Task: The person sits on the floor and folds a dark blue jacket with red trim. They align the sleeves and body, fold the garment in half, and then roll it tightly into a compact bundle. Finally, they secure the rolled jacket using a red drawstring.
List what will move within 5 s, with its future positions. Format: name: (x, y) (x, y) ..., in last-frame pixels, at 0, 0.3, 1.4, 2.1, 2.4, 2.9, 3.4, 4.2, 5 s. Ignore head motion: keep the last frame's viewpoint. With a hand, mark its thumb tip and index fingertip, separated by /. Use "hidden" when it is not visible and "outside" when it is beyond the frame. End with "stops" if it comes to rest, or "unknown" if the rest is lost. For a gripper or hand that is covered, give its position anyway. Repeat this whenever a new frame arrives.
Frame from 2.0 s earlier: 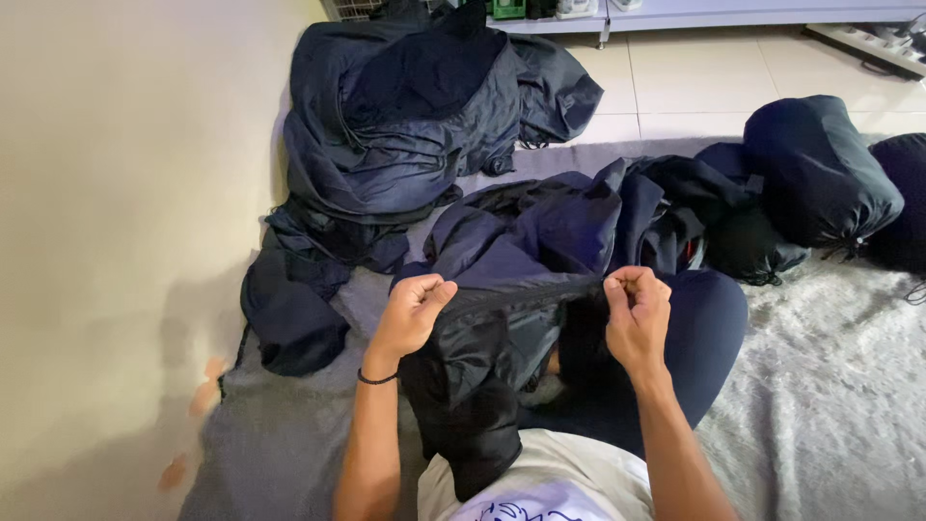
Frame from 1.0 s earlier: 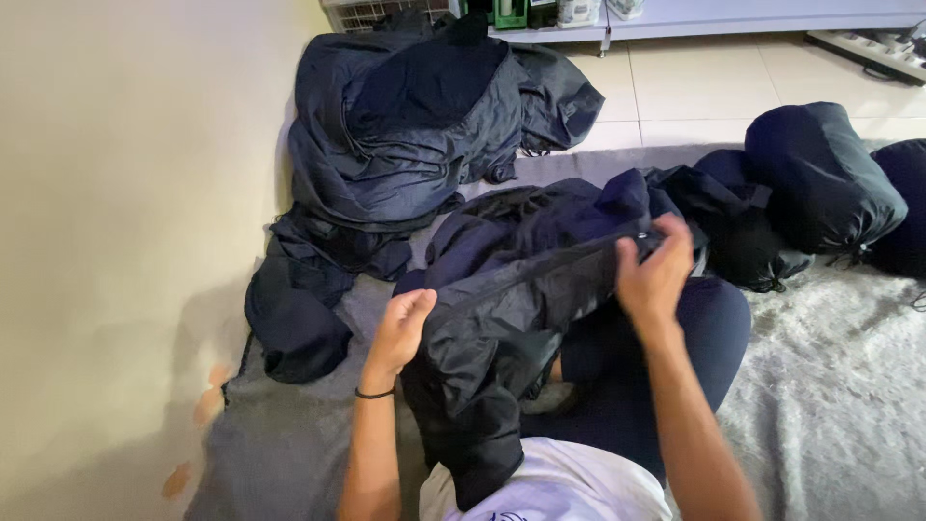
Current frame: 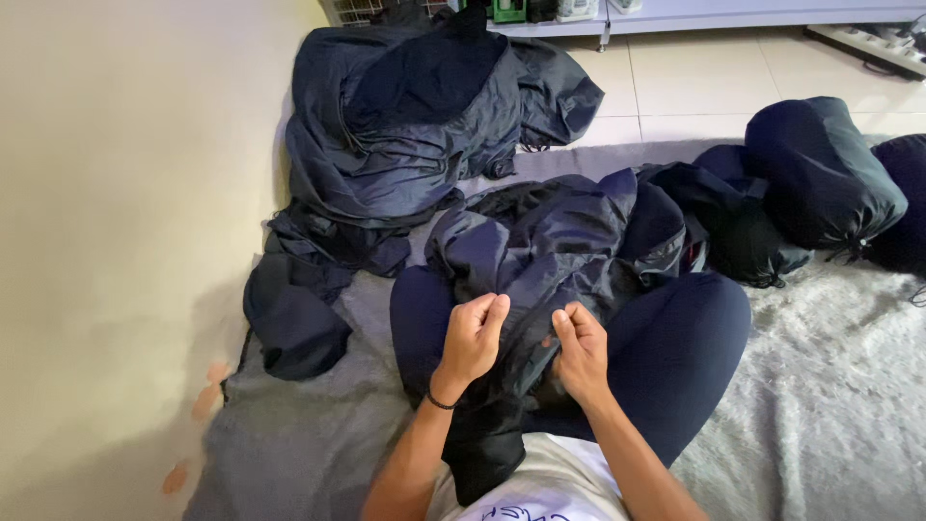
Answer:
left hand: (503, 301)/(489, 339) (506, 303)/(489, 342) (489, 275)/(503, 297) (525, 290)/(517, 310) (536, 296)/(515, 329) (542, 305)/(527, 338) (536, 303)/(521, 339) (535, 291)/(527, 321) (545, 293)/(517, 300)
right hand: (560, 319)/(558, 340) (564, 317)/(557, 342) (522, 354)/(516, 375) (547, 325)/(542, 353) (540, 335)/(544, 366) (564, 311)/(554, 345) (566, 317)/(555, 349) (551, 319)/(554, 339) (511, 355)/(514, 376)

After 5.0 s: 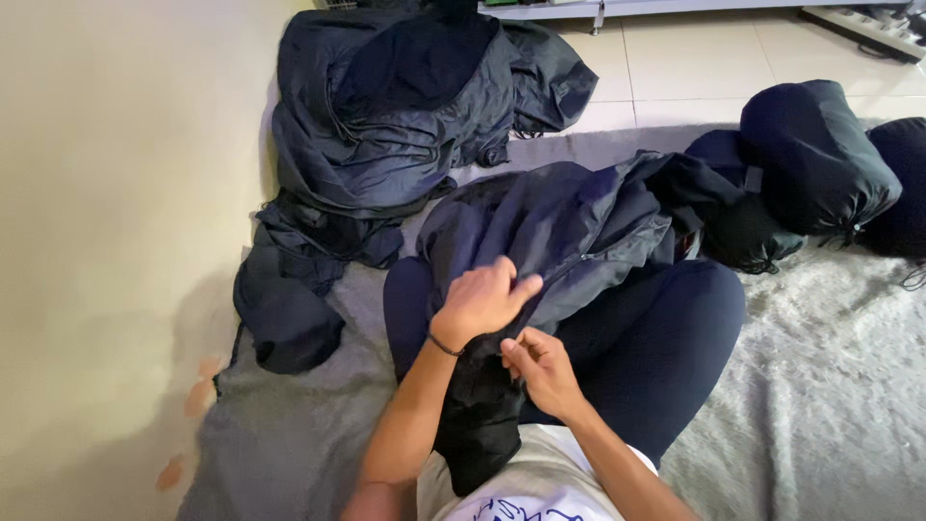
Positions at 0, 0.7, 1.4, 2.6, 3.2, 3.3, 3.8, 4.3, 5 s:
dark blue jacket with red trim: (532, 260) (530, 260) (531, 265) (532, 264) (531, 268) (530, 267) (525, 272) (509, 277) (507, 270)
left hand: (538, 284)/(510, 291) (509, 268)/(506, 292) (532, 283)/(514, 299) (535, 285)/(518, 314) (525, 292)/(513, 320) (530, 307)/(507, 328) (505, 311)/(479, 309) (409, 270)/(397, 277) (348, 246)/(331, 268)
right hand: (504, 347)/(507, 368) (558, 308)/(558, 320) (543, 307)/(552, 326) (565, 299)/(563, 324) (529, 318)/(539, 307) (531, 319)/(537, 314) (575, 284)/(575, 291) (702, 210)/(701, 218) (794, 175)/(794, 191)

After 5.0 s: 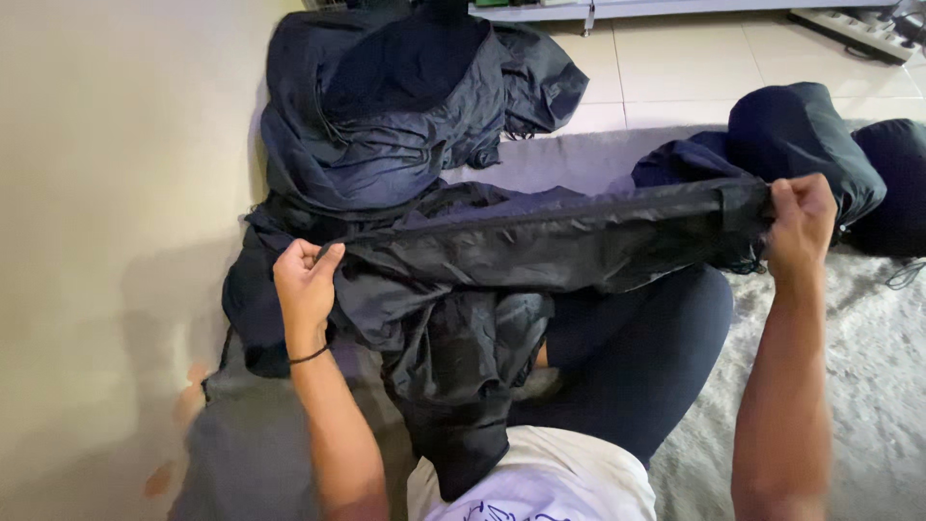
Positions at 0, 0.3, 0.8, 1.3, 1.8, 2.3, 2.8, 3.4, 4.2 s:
dark blue jacket with red trim: (499, 275) (503, 273) (512, 275) (518, 284) (521, 275) (514, 281) stops
left hand: (341, 252)/(323, 274) (368, 261)/(358, 274) (494, 297)/(493, 300) (507, 317)/(508, 319) (531, 282)/(522, 292) (487, 271)/(492, 278) (499, 293)/(503, 284) (473, 298)/(485, 294) (517, 301)/(514, 334)
right hand: (781, 180)/(781, 196) (781, 128)/(781, 136) (542, 290)/(530, 316) (547, 324)/(542, 345) (534, 348)/(533, 374) (507, 371)/(512, 398) (563, 298)/(545, 313) (543, 328)/(542, 345) (540, 304)/(538, 328)

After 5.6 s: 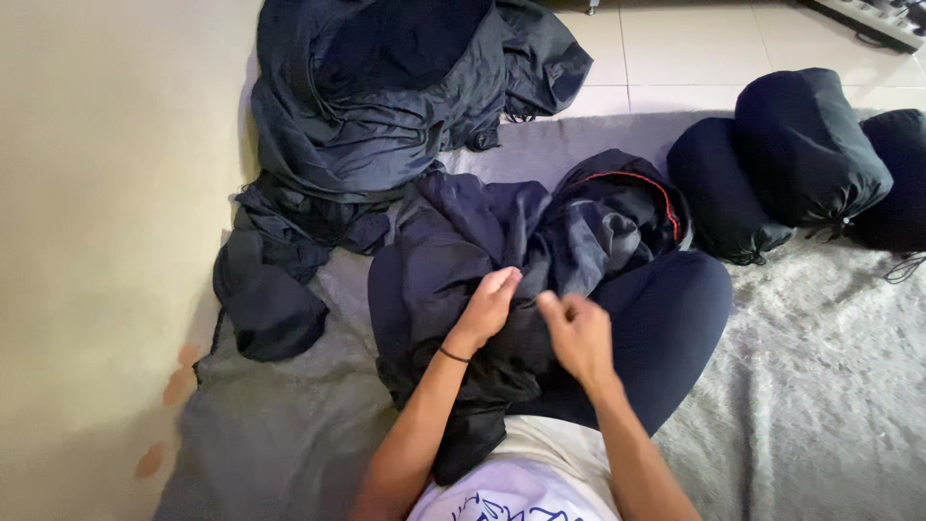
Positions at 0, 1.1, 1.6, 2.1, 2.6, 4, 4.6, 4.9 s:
dark blue jacket with red trim: (514, 263) (515, 262) (508, 279) (512, 285) (516, 285) (508, 291) (499, 287) (496, 290)
left hand: (525, 274)/(539, 280) (538, 274)/(495, 273) (532, 283)/(545, 292) (493, 282)/(495, 264) (498, 269)/(491, 244) (532, 306)/(535, 295) (541, 304)/(540, 280) (526, 290)/(527, 286)
right hand: (541, 302)/(559, 331) (539, 329)/(527, 342) (551, 264)/(572, 268) (567, 280)/(565, 294) (537, 333)/(535, 347) (528, 334)/(530, 357) (552, 300)/(567, 288) (566, 289)/(572, 298)

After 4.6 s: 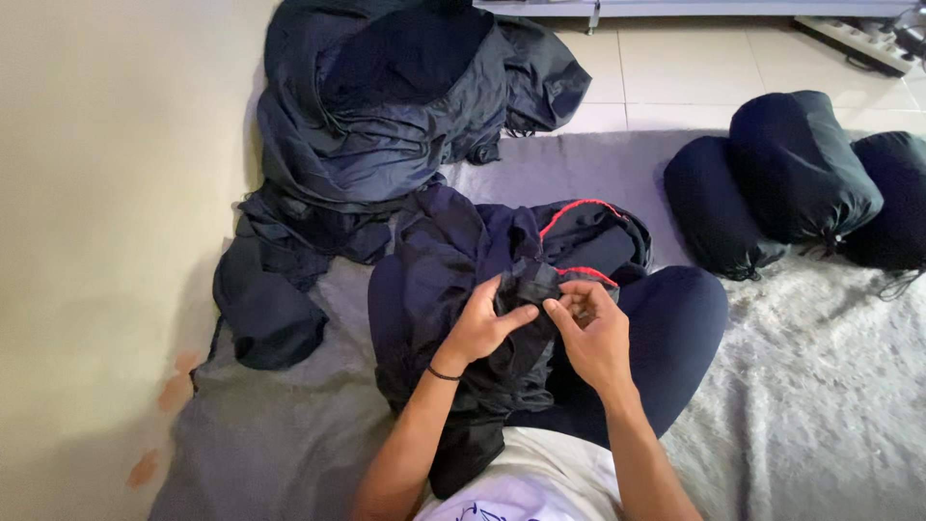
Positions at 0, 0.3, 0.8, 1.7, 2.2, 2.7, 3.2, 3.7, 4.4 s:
dark blue jacket with red trim: (499, 297) (496, 299) (495, 297) (494, 295) (491, 298) (492, 300) (475, 305) (452, 305) (458, 311)
left hand: (540, 314)/(539, 290) (525, 300)/(526, 296) (522, 296)/(526, 308) (522, 311)/(531, 309) (530, 302)/(493, 283) (413, 209)/(407, 194) (418, 203)/(351, 148) (519, 299)/(508, 278) (459, 254)/(473, 245)
right hand: (551, 309)/(566, 298) (565, 299)/(570, 308) (568, 297)/(572, 304) (551, 314)/(576, 254) (503, 356)/(501, 341) (496, 368)/(513, 357) (559, 313)/(545, 302) (516, 348)/(500, 336) (573, 255)/(556, 262)

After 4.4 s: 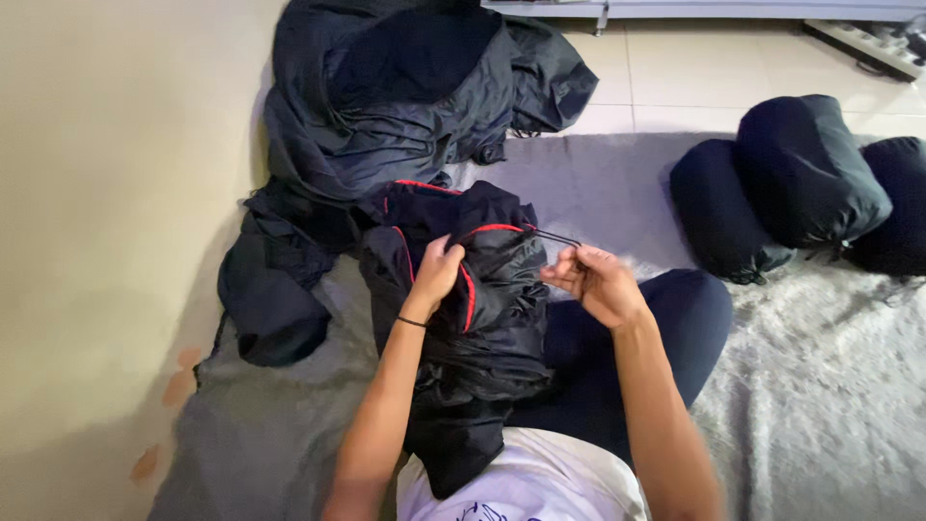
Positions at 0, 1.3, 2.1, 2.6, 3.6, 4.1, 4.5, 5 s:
dark blue jacket with red trim: (463, 311) (454, 308) (457, 306) (459, 308) (452, 310) (457, 315) (455, 321) (457, 329)
left hand: (464, 254)/(479, 245) (537, 313)/(530, 310) (528, 329)/(529, 338) (508, 321)/(512, 329) (470, 346)/(469, 359) (499, 310)/(486, 307) (527, 282)/(534, 259) (535, 282)/(530, 257)
right hand: (579, 257)/(562, 264) (561, 286)/(524, 281) (529, 345)/(530, 339) (536, 328)/(549, 309) (485, 326)/(480, 309) (668, 233)/(646, 238) (569, 266)/(555, 279) (549, 280)/(541, 288)

